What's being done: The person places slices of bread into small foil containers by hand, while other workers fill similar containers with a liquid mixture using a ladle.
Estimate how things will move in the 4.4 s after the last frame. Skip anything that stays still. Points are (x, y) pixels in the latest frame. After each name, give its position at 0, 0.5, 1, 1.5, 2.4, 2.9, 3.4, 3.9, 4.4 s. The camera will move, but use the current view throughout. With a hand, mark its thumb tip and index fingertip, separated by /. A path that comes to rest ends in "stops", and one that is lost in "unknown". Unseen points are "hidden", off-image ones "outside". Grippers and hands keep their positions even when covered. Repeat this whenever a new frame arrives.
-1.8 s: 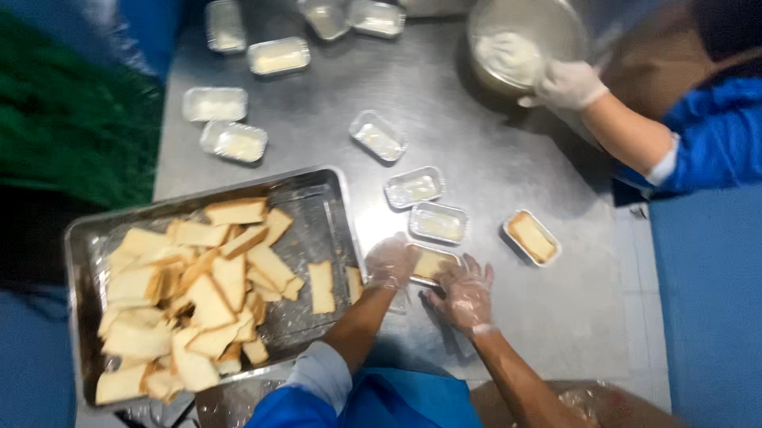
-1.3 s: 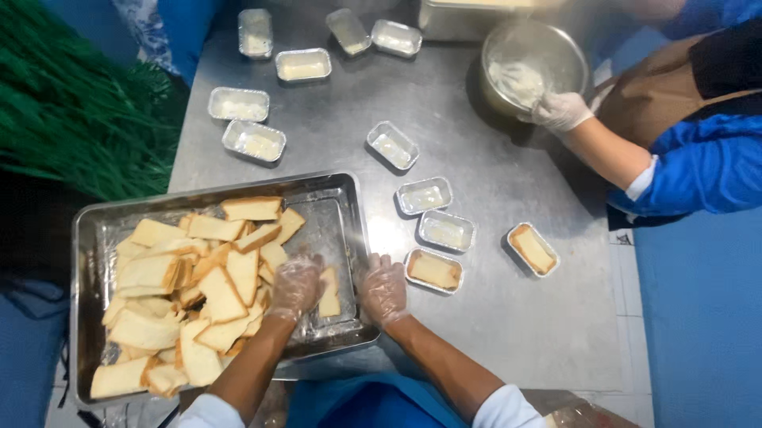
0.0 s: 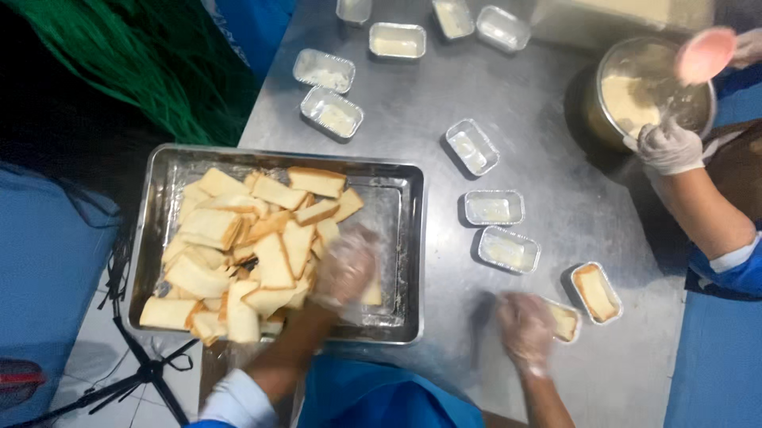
foil container: (508, 250) (508, 250) (508, 250) (508, 250) (513, 256) (526, 265) (552, 231) stops
bread slice: hidden (320, 237) (318, 246) (318, 246) (528, 255) (530, 264) (552, 231) stops
bread slice: hidden hidden hidden hidden hidden hidden hidden (304, 205) (382, 226)
left hand: (384, 245)/(381, 240) (296, 257)/(299, 251) (292, 264)/(294, 264) (310, 267)/(305, 263) (517, 255)/(507, 243) (505, 261)/(502, 257) (288, 206)/(281, 196) (297, 215)/(291, 210) (352, 228)/(362, 220)
right hand: (498, 303)/(498, 299) (313, 255)/(325, 232) (324, 271)/(332, 258) (326, 266)/(335, 268) (538, 265)/(542, 263) (539, 266)/(546, 266) (379, 228)/(377, 222) (324, 210)/(335, 207) (394, 226)/(398, 212)

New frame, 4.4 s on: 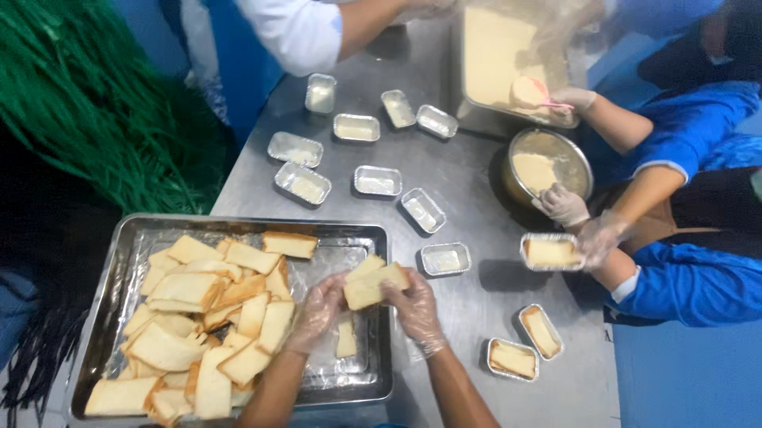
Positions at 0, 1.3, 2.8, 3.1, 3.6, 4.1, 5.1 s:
foil container: (445, 259) (462, 269) (554, 276) stops
foil container: (356, 127) (356, 127) hidden (375, 136) (426, 193) (428, 253) (428, 253)
foil container: (398, 108) (398, 108) hidden hidden (456, 175) (457, 234) (457, 234)
foil container: (436, 121) (436, 121) (436, 121) (461, 135) (488, 183) (503, 249) (493, 251)
bread slice: (374, 284) (462, 269) (554, 276) stops
left hand: (343, 286)/(350, 277) (459, 271)/(452, 271) (418, 182)/(417, 170) (398, 148)/(396, 136) (444, 209)/(443, 200) (425, 276)/(417, 269) (323, 327)/(314, 318)
right hand: (388, 284)/(389, 270) (490, 265)/(493, 262) (479, 174)/(479, 158) (448, 127)/(449, 125) (477, 196)/(471, 195) (483, 262)/(483, 251) (370, 337)/(370, 325)

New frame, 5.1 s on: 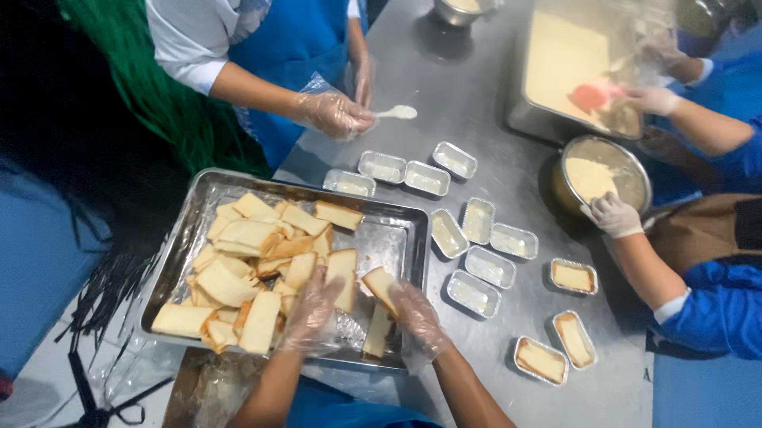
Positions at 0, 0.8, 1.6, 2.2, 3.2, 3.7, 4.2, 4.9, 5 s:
foil container: (473, 294) (473, 294) (473, 294) (473, 294) (480, 317) (504, 330) stops
bread slice: (382, 288) (409, 286) (435, 304) (477, 309) (480, 317) (504, 330) stops
bread slice: (377, 331) (377, 331) (377, 331) (377, 331) (377, 331) (377, 331) (375, 335) (407, 333) (402, 330)
left hand: (344, 278)/(338, 272) (398, 271)/(415, 266) (453, 290)/(458, 285) (494, 294)/(480, 288) (479, 319)/(487, 300) (331, 294)/(327, 288) (335, 303)/(334, 299) (389, 295)/(402, 298) (396, 295)/(409, 299)
right hand: (385, 295)/(387, 288) (428, 295)/(437, 274) (465, 306)/(465, 298) (516, 312)/(506, 311) (502, 331)/(513, 320) (403, 317)/(397, 302) (386, 324)/(392, 311) (431, 317)/(429, 306) (430, 313)/(429, 302)

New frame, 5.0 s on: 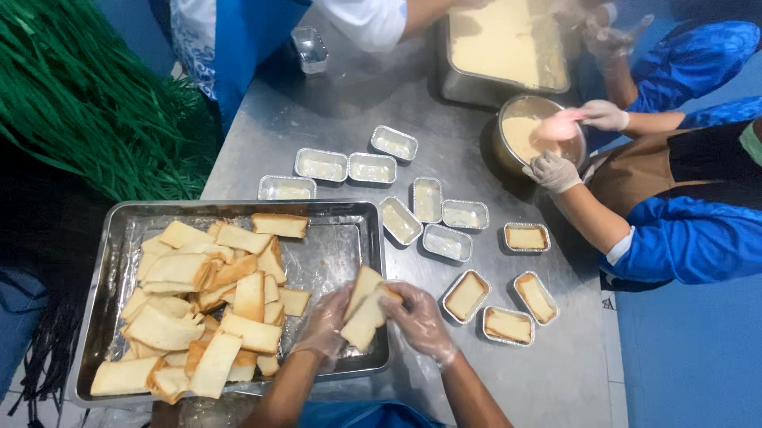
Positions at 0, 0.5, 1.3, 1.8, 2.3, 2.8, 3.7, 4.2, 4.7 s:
foil container: (446, 243) (446, 243) (456, 250) (451, 246) (471, 251) stops
bread slice: (367, 317) (392, 293) (455, 251) (449, 246) (472, 252) stops
bread slice: hidden hidden hidden hidden hidden hidden (374, 269) (386, 250) (415, 213)
left hand: (348, 289)/(364, 289) (390, 288)/(395, 281) (456, 236)/(450, 233) (453, 241)/(454, 237) (299, 268)/(302, 262) (219, 306)/(218, 306) (352, 272)/(351, 260) (381, 254)/(375, 239) (424, 190)/(415, 189)
right hand: (383, 302)/(381, 290) (408, 272)/(411, 258) (485, 246)/(489, 252) (481, 241)/(484, 244) (391, 265)/(390, 259) (243, 261)/(253, 269) (378, 277)/(375, 272) (405, 262)/(405, 249) (434, 214)/(435, 215)

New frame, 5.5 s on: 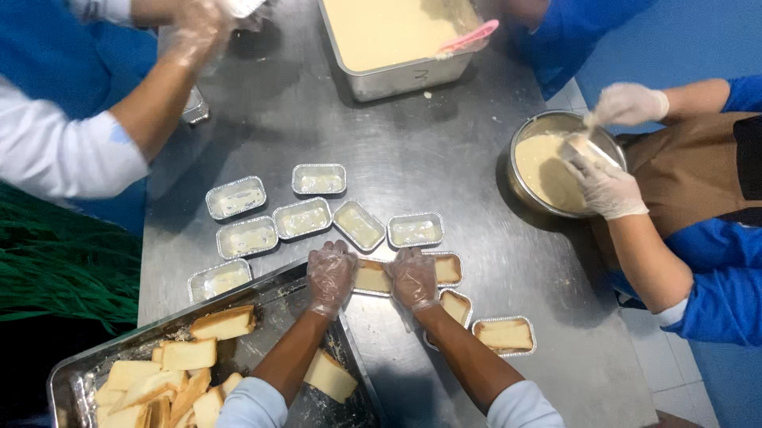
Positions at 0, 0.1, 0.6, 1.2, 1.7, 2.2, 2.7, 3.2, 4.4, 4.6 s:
foil container: (373, 277) (376, 281) (413, 291) (469, 290) stops
foil container: (358, 226) (358, 226) (358, 226) (378, 272) (376, 334) (376, 334) (376, 334) (376, 334) (387, 319) (381, 309)
foil container: (414, 229) (414, 229) (414, 229) (412, 246) (412, 285) stops
bread slice: (373, 277) (376, 281) (413, 291) (470, 289) (470, 289) (470, 289) (470, 289) (470, 289) hidden hidden
bread slice: (223, 323) (223, 323) (223, 323) (223, 323) (223, 323) (217, 326) (261, 330) (274, 330) (390, 317) (383, 307)
left hand: (353, 266)/(352, 265) (354, 272)/(355, 272) (381, 292)/(380, 288) (369, 303)/(371, 300) (308, 407)/(306, 399) outside outside outside (377, 318)/(375, 300) (358, 308)/(360, 297)
right hand: (389, 271)/(386, 269) (392, 272)/(393, 272) (435, 280)/(438, 280) (421, 268)/(418, 264) (400, 333)/(399, 337) (214, 367)/(203, 329) (239, 369)/(245, 344) (254, 378)/(269, 347) (385, 354)/(400, 340) (410, 353)/(410, 339)

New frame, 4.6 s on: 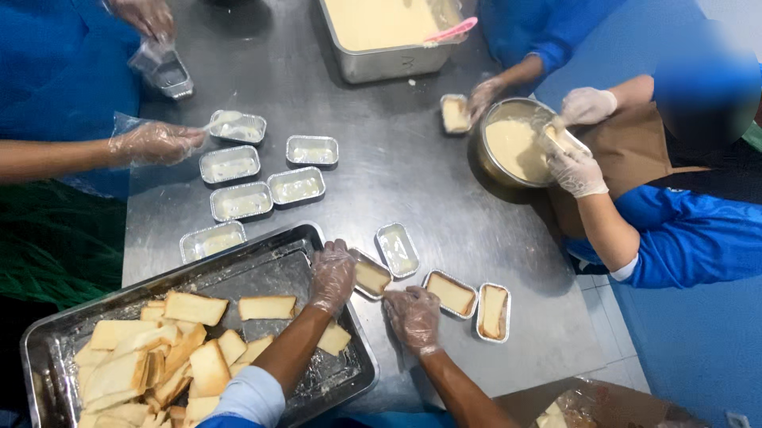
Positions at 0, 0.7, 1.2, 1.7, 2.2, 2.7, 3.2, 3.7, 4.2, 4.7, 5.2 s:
foil container: (450, 294) (450, 294) (450, 294) (450, 294) (450, 294) (450, 294) (436, 263) (408, 105) stops
foil container: (368, 276) (361, 281) (363, 288) (363, 288) (363, 288) (363, 288) (380, 275) (434, 217) (464, 167) stops
foil container: (396, 250) (396, 250) (396, 250) (396, 250) (395, 249) (404, 248) (424, 91) stops
foil container: (312, 150) (312, 150) (312, 150) (312, 150) (312, 150) (312, 150) (312, 150) (312, 150) (312, 150) (423, 225) (444, 270)
foil container: (295, 185) (295, 185) (295, 185) (295, 185) (295, 185) (295, 185) (295, 185) (295, 185) (295, 187) (394, 249) (411, 288)
foil container: (240, 201) (240, 201) (240, 201) (240, 201) (240, 201) (240, 201) (240, 201) (240, 201) (249, 207) (339, 204) (399, 260)
foil container: (230, 164) (230, 164) (230, 164) (230, 164) (230, 164) (230, 164) (230, 164) (230, 164) (242, 171) (342, 180) (407, 228)
bread slice: (369, 277) (361, 281) (363, 289) (363, 289) (363, 289) (363, 289) (383, 276) (436, 217) (464, 167) stops
bread slice: (332, 338) (332, 338) (290, 346) (289, 332) (395, 246) (404, 246) (424, 91) stops
left hand: (351, 269)/(352, 260) (336, 262)/(341, 260) (246, 318)/(240, 305) (276, 341)/(275, 314) (399, 230)/(392, 222) (389, 237)/(397, 225) (378, 268)/(389, 242) (345, 169)/(337, 152) (235, 180)/(225, 185) (343, 185)/(344, 188) (337, 164)/(327, 165)
right hand: (397, 309)/(396, 298) (370, 305)/(373, 292) (295, 346)/(292, 327) (288, 342)/(290, 322) (400, 253)/(409, 257) (394, 277)/(396, 264) (418, 293)/(434, 246) (432, 239)/(426, 214) (303, 178)/(313, 170) (437, 196)/(439, 196) (541, 173)/(523, 160)

